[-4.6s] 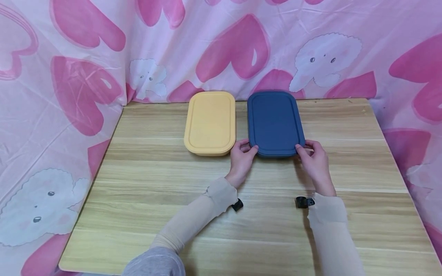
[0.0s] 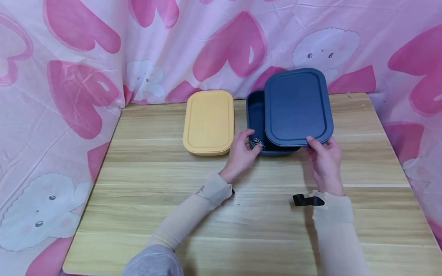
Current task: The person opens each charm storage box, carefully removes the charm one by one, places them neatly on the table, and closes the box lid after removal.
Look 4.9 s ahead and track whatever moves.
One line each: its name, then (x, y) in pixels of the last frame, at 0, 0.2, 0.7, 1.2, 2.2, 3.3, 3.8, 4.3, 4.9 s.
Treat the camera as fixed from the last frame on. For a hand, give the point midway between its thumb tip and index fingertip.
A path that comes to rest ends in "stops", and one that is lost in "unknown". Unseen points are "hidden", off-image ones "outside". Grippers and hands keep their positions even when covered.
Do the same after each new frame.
dark blue box lid: (298, 107) (304, 107) (315, 105) (322, 106) (341, 113) (331, 122) (329, 125) (328, 127) (329, 129)
right hand: (313, 133) (319, 133) (339, 132) (352, 132) (370, 136) (347, 146) (336, 155) (330, 160) (329, 163)

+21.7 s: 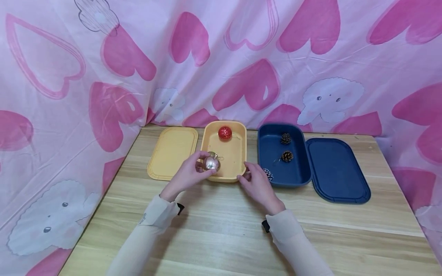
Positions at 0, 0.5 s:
large shiny gold ball ornament: (211, 164) (209, 176)
left hand: (213, 165) (208, 177)

